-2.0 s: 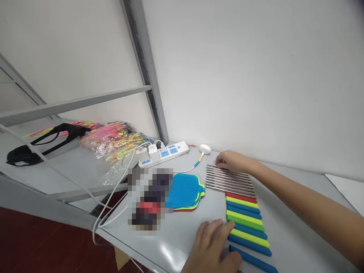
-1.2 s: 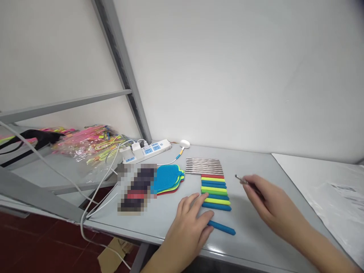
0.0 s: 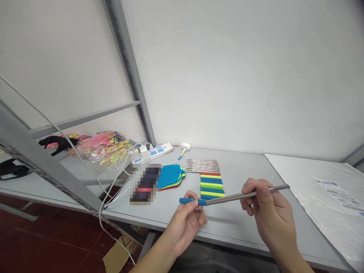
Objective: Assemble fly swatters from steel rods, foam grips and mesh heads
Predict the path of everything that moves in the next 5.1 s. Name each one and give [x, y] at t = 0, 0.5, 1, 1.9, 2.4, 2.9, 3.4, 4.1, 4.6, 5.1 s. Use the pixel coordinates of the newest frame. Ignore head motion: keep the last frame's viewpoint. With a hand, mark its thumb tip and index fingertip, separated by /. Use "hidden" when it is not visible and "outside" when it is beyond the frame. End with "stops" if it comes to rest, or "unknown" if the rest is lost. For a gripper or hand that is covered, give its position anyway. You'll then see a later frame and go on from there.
telescopic steel rod: [242, 196] [258, 201] [242, 208] [223, 185] [273, 188] [270, 187] [269, 192] [274, 198] [154, 184] [170, 182]
blue foam grip: [192, 202] [201, 212] [207, 221] [214, 205] [259, 203] [260, 201] [260, 203] [253, 209] [158, 197] [167, 199]
left hand: [197, 200]/[195, 201] [205, 216]/[206, 213] [205, 221]/[221, 227] [214, 209]/[218, 220] [259, 212]/[258, 195] [244, 212]/[250, 218] [244, 213]/[250, 218] [245, 211]/[247, 206] [160, 189]/[169, 197] [172, 189]/[176, 201]
right hand: [258, 185]/[244, 194] [277, 186]/[262, 197] [251, 194]/[241, 209] [221, 180]/[221, 199] [266, 171]/[275, 193] [263, 175]/[270, 194] [262, 180]/[268, 198] [266, 184]/[272, 206] [171, 177]/[168, 171] [174, 185]/[167, 178]

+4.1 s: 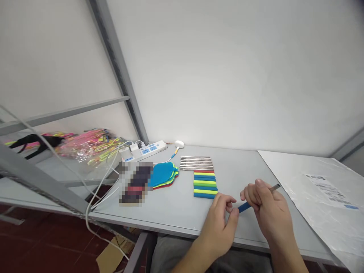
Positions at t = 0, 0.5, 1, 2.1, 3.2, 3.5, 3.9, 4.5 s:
telescopic steel rod: [264, 195] [142, 184] [160, 182] [218, 200] [221, 207] [222, 204] [228, 206] [231, 203]
blue foam grip: [243, 207] [146, 198] [157, 199] [203, 209] [204, 213] [203, 209] [210, 212] hidden
blue mesh swatter head: [162, 174] [163, 175] [164, 179] [249, 191] [255, 190] [257, 192] [262, 192] [266, 195]
left hand: [236, 209]/[238, 204] [148, 190]/[159, 198] [161, 189]/[167, 201] [213, 208]/[216, 208] [215, 210]/[220, 213] [214, 210]/[217, 210] [220, 213]/[223, 208] [223, 208]/[224, 200]
right hand: [257, 182]/[262, 204] [161, 176]/[158, 171] [165, 184]/[159, 178] [249, 192]/[249, 206] [246, 197]/[246, 209] [245, 197]/[245, 210] [253, 196]/[254, 211] [258, 195]/[259, 210]

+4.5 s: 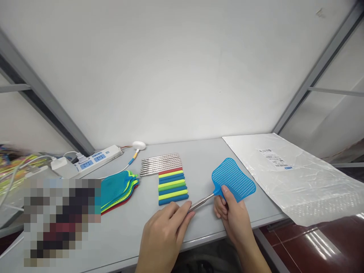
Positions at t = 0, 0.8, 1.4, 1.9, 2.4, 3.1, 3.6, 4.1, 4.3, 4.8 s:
telescopic steel rod: [199, 204] [201, 204] [213, 203] [211, 203] [204, 227] [205, 207] [212, 212] [216, 197] [216, 198] [246, 206]
blue foam grip: hidden hidden hidden hidden hidden hidden [122, 270] [110, 256] [113, 252] [123, 223]
blue mesh swatter head: [233, 180] [234, 179] [247, 180] [246, 182] [235, 192] [250, 168] [272, 175] [291, 160] [295, 162] hidden
left hand: [190, 214]/[192, 203] [192, 214]/[196, 208] [204, 212]/[207, 206] [203, 212]/[207, 204] [207, 226]/[212, 228] [189, 226]/[186, 242] [185, 232]/[178, 243] [164, 227]/[156, 247] [175, 220]/[165, 237] [164, 202]/[164, 223]
right hand: [224, 186]/[226, 201] [224, 187]/[230, 206] [229, 188]/[233, 205] [227, 188]/[230, 207] [206, 206]/[210, 213] unknown

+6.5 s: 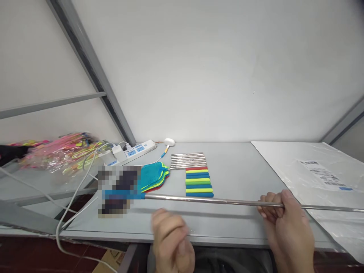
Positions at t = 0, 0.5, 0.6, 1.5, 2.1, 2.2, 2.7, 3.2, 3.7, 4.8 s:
telescopic steel rod: [253, 203] [251, 207] [251, 206] [274, 212] [274, 209] [277, 207] [265, 215] [232, 199] [223, 201] [209, 201]
blue foam grip: [123, 195] [132, 192] [132, 191] [173, 198] [168, 199] [170, 199] [168, 205] [152, 198] [159, 200] [168, 202]
blue mesh swatter head: hidden hidden hidden hidden outside outside [357, 228] [340, 197] [300, 199] [270, 202]
left hand: [176, 236]/[183, 230] [165, 193]/[175, 198] [166, 191]/[174, 195] [200, 196]/[210, 201] [160, 191]/[168, 195] [162, 191]/[171, 195] [160, 200]/[171, 202] [144, 190]/[152, 194] [156, 194]/[165, 199] [167, 189]/[176, 202]
right hand: [285, 191]/[285, 217] [267, 195]/[270, 220] [265, 195]/[269, 219] [259, 196]/[262, 220] [252, 194]/[258, 219] [253, 192]/[259, 216] [223, 199]/[228, 220] [305, 185]/[303, 193] [259, 190]/[242, 188] [254, 196]/[254, 208]

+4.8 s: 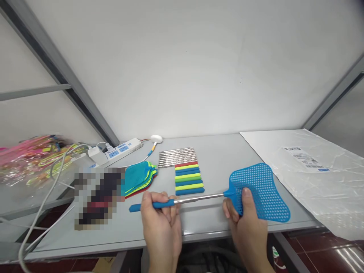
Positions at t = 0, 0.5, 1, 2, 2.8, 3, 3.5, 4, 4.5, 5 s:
telescopic steel rod: [198, 199] [211, 194] [206, 204] [222, 188] [237, 167] stops
blue foam grip: [152, 206] [178, 201] [178, 215] [229, 206] [249, 182] [245, 176] [245, 179] [237, 186] [226, 197] [226, 197]
blue mesh swatter head: [259, 193] [253, 184] [255, 186] [203, 150] [219, 145] [222, 149] [227, 149] stops
telescopic steel rod: [176, 150] [176, 150] [176, 150] [176, 150] [176, 150] [176, 150] [176, 150] [176, 150] [187, 139] [208, 118]
blue foam grip: [190, 192] [190, 192] [190, 192] [190, 192] [190, 192] [190, 192] [190, 192] [192, 200] [200, 203] [180, 200]
left hand: [151, 190]/[162, 204] [157, 190]/[170, 190] [158, 192]/[172, 205] [201, 202]/[207, 195] [170, 193]/[172, 191] [175, 193]/[178, 193] [178, 193]/[181, 194] [183, 202]/[180, 203] [190, 212]/[185, 209] [178, 202]/[179, 203]
right hand: [243, 188]/[243, 200] [241, 184]/[247, 199] [238, 188]/[242, 206] [219, 204]/[224, 216] [243, 179]/[245, 178] [244, 173]/[244, 170] [240, 173]/[242, 165] [186, 151]/[186, 154] unknown

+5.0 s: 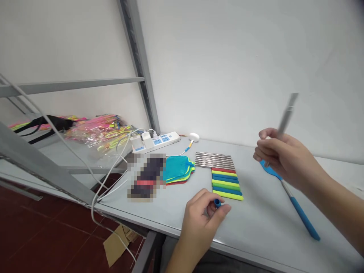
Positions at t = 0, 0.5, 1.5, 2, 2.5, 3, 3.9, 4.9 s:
telescopic steel rod: [283, 127] [326, 189] [345, 210] [343, 209] [317, 209] [276, 219] [242, 207] [172, 176]
blue foam grip: [217, 203] [247, 214] [249, 218] [248, 218] [244, 222] [223, 224] [208, 221] [178, 202]
teal mesh swatter head: [176, 167] [176, 167] [176, 167] [176, 167] [176, 167] [176, 167] [176, 167] [175, 174]
left hand: [228, 205]/[226, 207] [256, 215]/[260, 220] [261, 224]/[266, 219] [263, 225]/[267, 228] [262, 225]/[264, 225] [216, 201]/[231, 201] [188, 187]/[202, 197] [175, 190]/[184, 200]
right hand: [259, 142]/[258, 142] [280, 185]/[283, 191] [293, 199]/[299, 207] [294, 199]/[301, 209] [273, 206]/[268, 206] [313, 174]/[308, 205] [250, 174]/[243, 203] [185, 183]/[179, 177]

